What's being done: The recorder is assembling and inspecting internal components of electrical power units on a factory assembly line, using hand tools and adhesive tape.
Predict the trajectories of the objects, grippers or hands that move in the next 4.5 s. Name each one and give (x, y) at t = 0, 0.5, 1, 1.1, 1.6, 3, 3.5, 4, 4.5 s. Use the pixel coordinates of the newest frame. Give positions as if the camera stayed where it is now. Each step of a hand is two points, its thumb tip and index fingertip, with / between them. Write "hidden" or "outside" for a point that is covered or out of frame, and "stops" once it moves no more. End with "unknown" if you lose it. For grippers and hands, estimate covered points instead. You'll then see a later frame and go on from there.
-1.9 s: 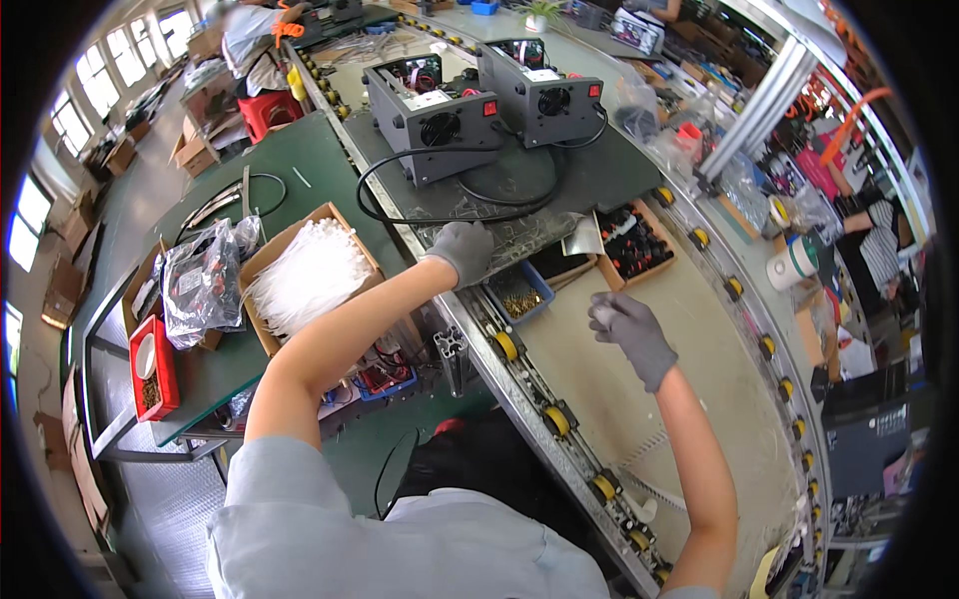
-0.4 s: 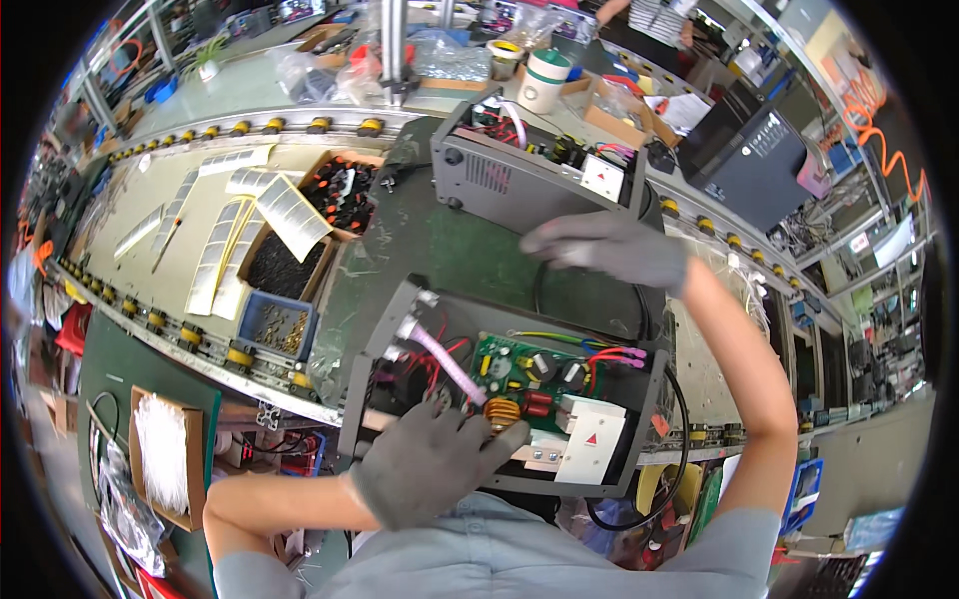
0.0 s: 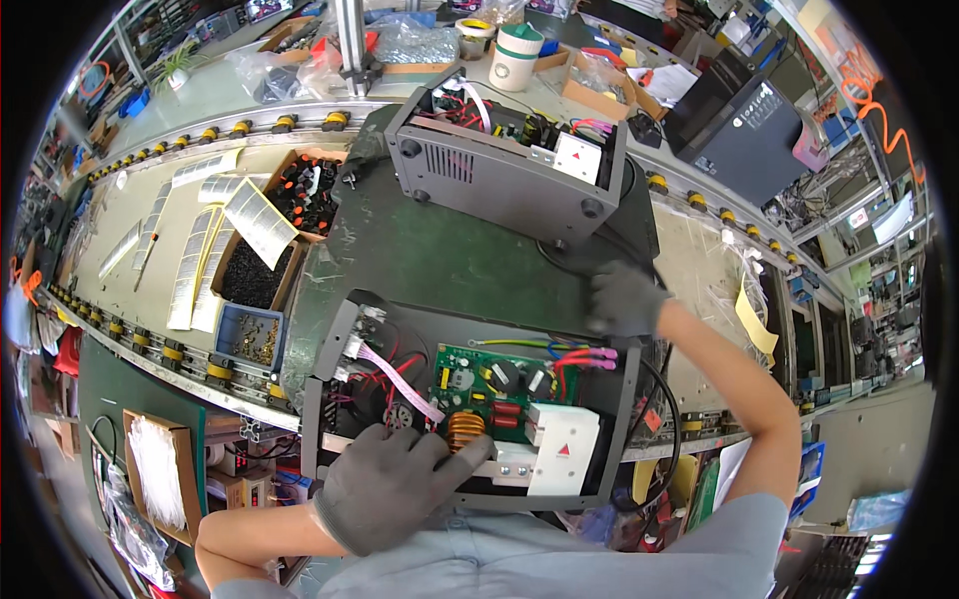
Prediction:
open grey power unit: (477, 407) (466, 371) stops
open grey power unit: (506, 157) (519, 152) (507, 183) (509, 190) (513, 174) (480, 171) stops
black power cord: (667, 389) (662, 298) (671, 263) (681, 264) (673, 257) stops
yellow-backed sheet of silver labels: (255, 214) (255, 214) (255, 214) (255, 214) (255, 214) (392, 112) (450, 197) (328, 277) (264, 314)
left hand: (452, 486)/(480, 439) (503, 199)/(519, 156) (486, 219)/(480, 182) (494, 237)/(485, 199) (521, 206)/(520, 179) (403, 171)/(405, 114) (482, 226)/(489, 186) (497, 246)/(498, 207) (498, 214)/(485, 209)
right hand: (601, 319)/(613, 316) (595, 305)/(591, 287) (652, 270)/(657, 263) (679, 252)/(683, 248) (710, 191)/(709, 176) (483, 112)/(464, 81) (491, 210)/(522, 155) (478, 251)/(527, 214) (504, 218)/(558, 193)

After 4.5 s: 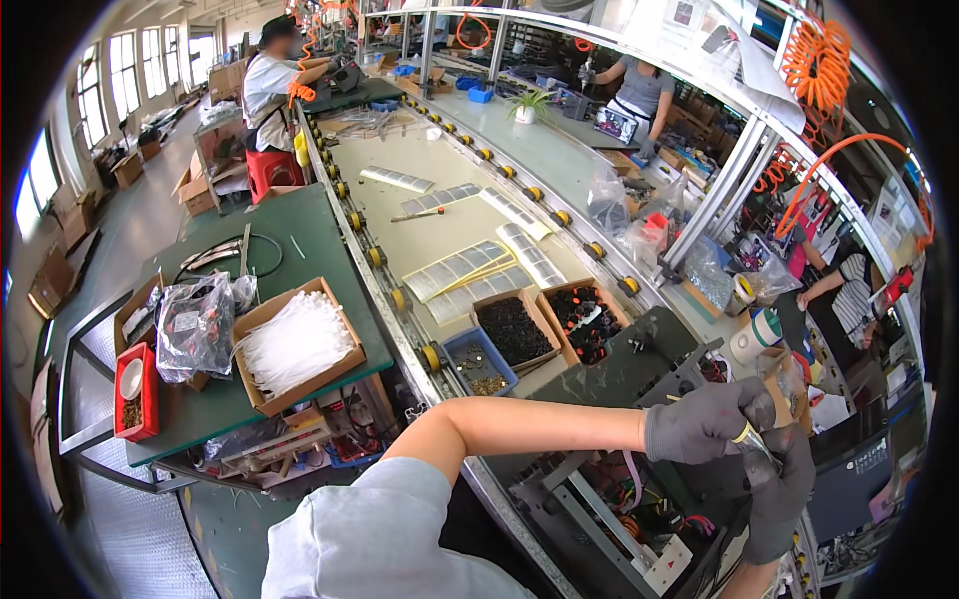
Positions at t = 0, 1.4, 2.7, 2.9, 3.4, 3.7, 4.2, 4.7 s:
open grey power unit: (712, 412) (712, 412) (723, 418) (724, 419) (723, 419) (724, 421) (719, 419) (723, 430)
yellow-backed sheet of silver labels: (752, 442) (747, 461) (706, 460) (708, 462) (708, 463) (710, 464) (716, 468) (804, 496)
left hand: (743, 452)/(741, 446) (749, 444)/(756, 433) (704, 406)/(720, 397) (706, 406)/(721, 398) (706, 409)/(722, 399) (698, 434)/(736, 415) (698, 440)/(734, 420) (771, 471)/(776, 451)
right hand: (753, 456)/(768, 458) (782, 411)/(805, 405) (703, 456)/(712, 463) (708, 458)/(717, 465) (710, 459)/(718, 465) (710, 455)/(718, 463) (729, 493)/(729, 496) (823, 556)/(830, 542)

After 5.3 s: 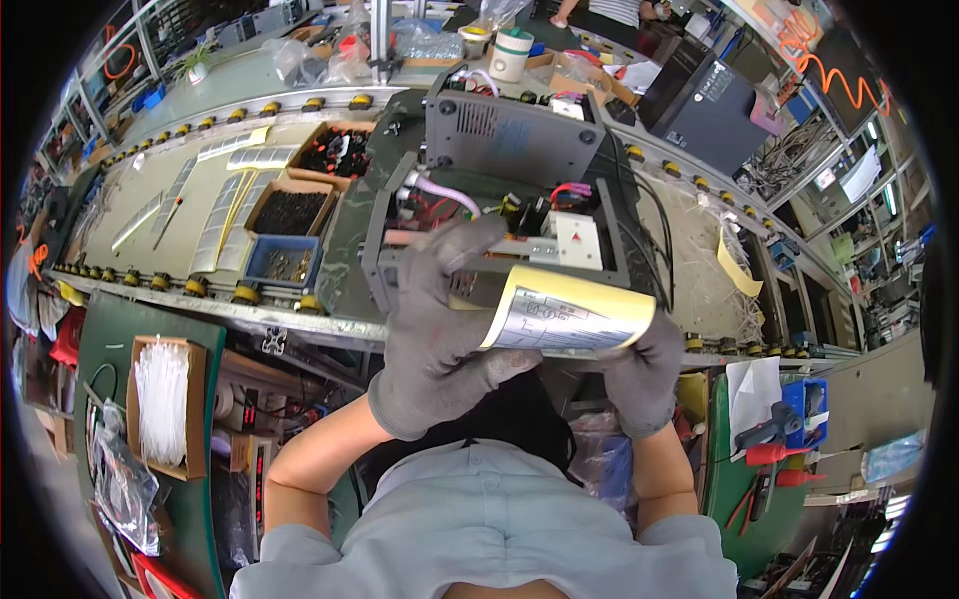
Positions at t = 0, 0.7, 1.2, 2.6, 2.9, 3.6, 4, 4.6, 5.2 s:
yellow-backed sheet of silver labels: (566, 314) (506, 372) (506, 373) (535, 341) (544, 342) (545, 344) (548, 343) (564, 376) (409, 156)
left hand: (535, 359)/(542, 315) (498, 376)/(510, 370) (506, 367)/(507, 355) (464, 361)/(468, 350) (472, 358)/(477, 347) (490, 348)/(494, 334) (496, 342)/(499, 323) (495, 324)/(496, 306) (549, 371)/(569, 351)
right hand: (597, 325)/(591, 308) (499, 391)/(519, 353) (485, 373)/(505, 345) (522, 318)/(536, 308) (528, 316)/(544, 308) (528, 315)/(545, 307) (527, 313)/(544, 303) (604, 343)/(597, 329) (447, 68)/(439, 61)

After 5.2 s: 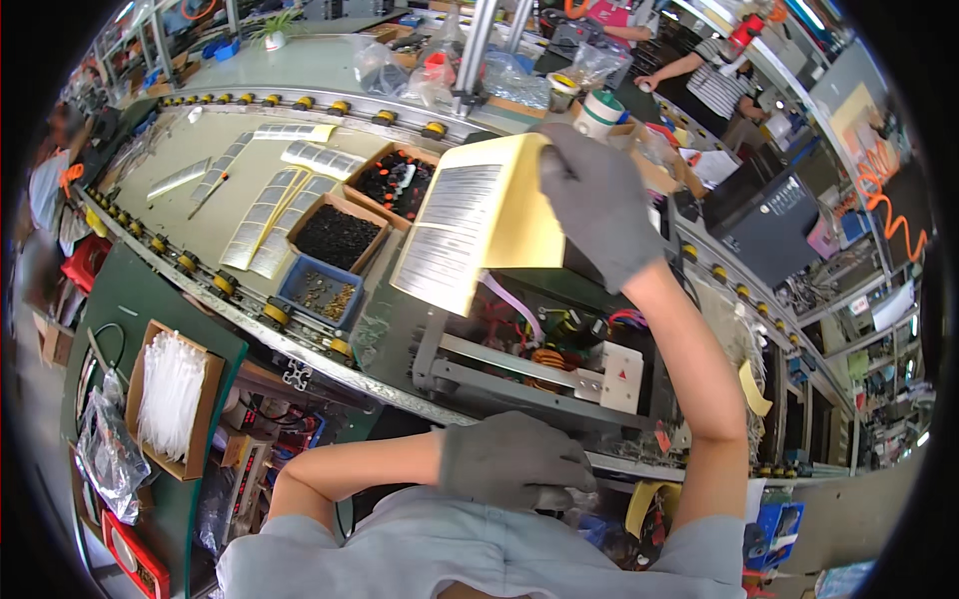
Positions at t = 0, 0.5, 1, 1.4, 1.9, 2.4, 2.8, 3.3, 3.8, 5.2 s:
open grey power unit: (577, 232) (581, 208) (586, 222) (579, 238) stops
yellow-backed sheet of silver labels: (477, 217) (218, 220) stops
left hand: (564, 494)/(586, 479) (512, 216)/(523, 198) (579, 227)/(597, 199) (573, 280)/(585, 247) (538, 335)/(539, 327) (517, 338)/(514, 329) (520, 349)/(523, 345) (519, 334)/(513, 330) (585, 207)/(589, 204) (523, 162)/(536, 147)
right hand: (552, 163)/(544, 148) (532, 158)/(529, 153) (613, 337)/(601, 323) (591, 387)/(573, 370) (582, 378)/(574, 364) (575, 377)/(572, 372) (600, 354)/(579, 349) (649, 278)/(634, 263) (618, 247)/(597, 238) (726, 533)/(728, 551)

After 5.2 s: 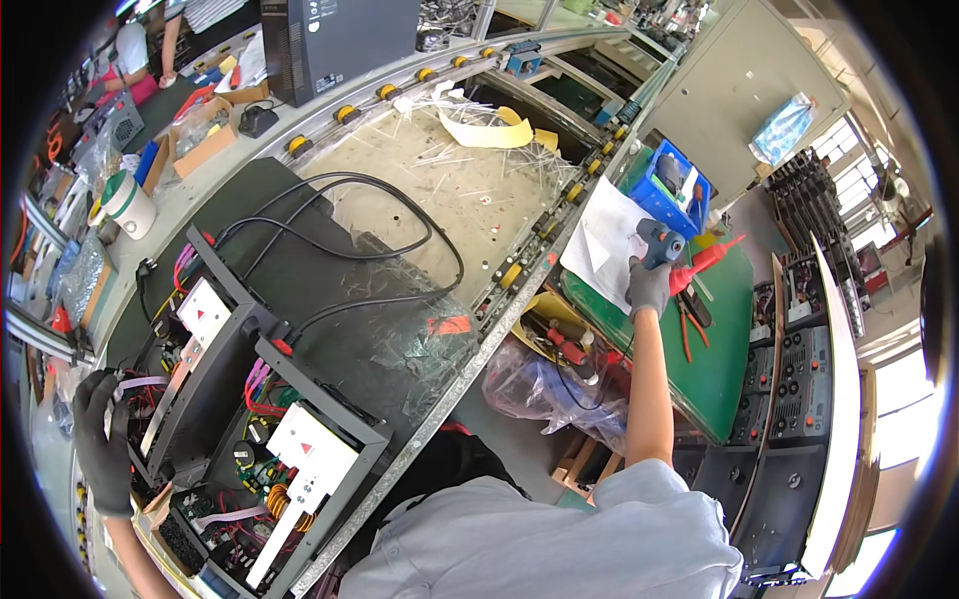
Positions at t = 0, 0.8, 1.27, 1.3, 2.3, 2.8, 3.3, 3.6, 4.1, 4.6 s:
blue glue gun: (659, 244) (198, 247) (156, 309) (157, 311) (150, 295) (283, 414) (278, 462) (277, 455) (313, 363) (669, 218)
left hand: (112, 409)/(101, 384) (169, 506)/(149, 483) (185, 495)/(167, 478) (185, 495)/(167, 478) (186, 495)/(170, 480) (180, 487)/(169, 476) (181, 488)/(172, 475) (181, 487)/(174, 474) (181, 492)/(173, 479) (169, 494)/(165, 479)
right hand: (630, 259)/(653, 261) (240, 340)/(224, 251) (174, 319)/(182, 287) (175, 318)/(184, 286) (173, 311)/(175, 270) (338, 460)/(282, 400) (310, 480)/(279, 454) (312, 472)/(272, 443) (393, 428)/(345, 372) (645, 245)/(657, 234)

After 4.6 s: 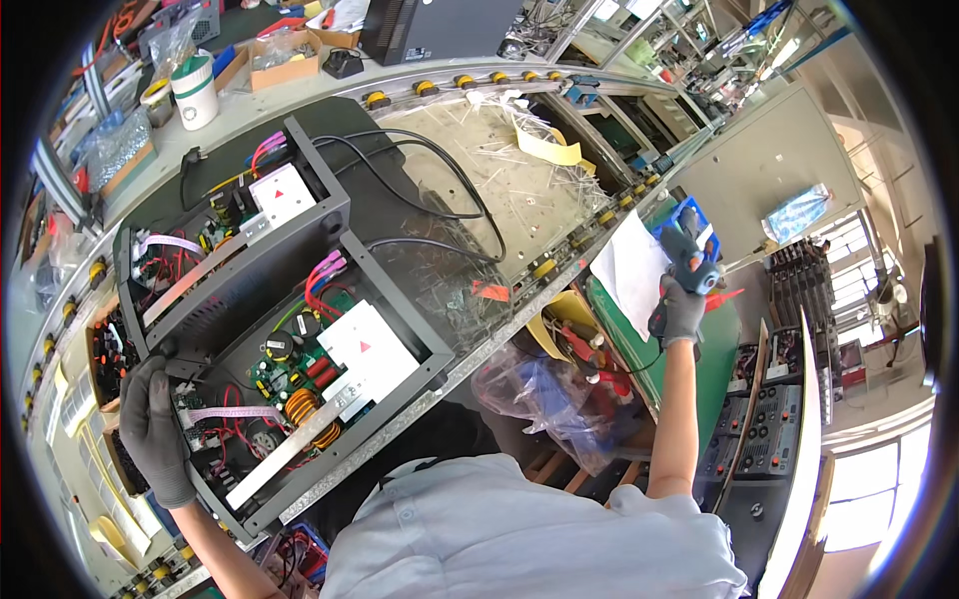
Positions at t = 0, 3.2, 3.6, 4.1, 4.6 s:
blue glue gun: (688, 258) hidden hidden (648, 289) (648, 289)
red pneumatic screwdriver: hidden (512, 80) (519, 75) (503, 102) (482, 124)
small brass screws: hidden hidden (193, 479) (157, 497) (286, 310)
left hand: (156, 383)/(155, 366) (161, 510)/(163, 494) (198, 485)/(191, 481) (140, 488)/(140, 473) (266, 278)/(295, 328)
right hand: (664, 275)/(675, 270) (538, 71)/(482, 77) (537, 80)/(475, 53) (555, 88)/(494, 76) (550, 107)/(478, 47)

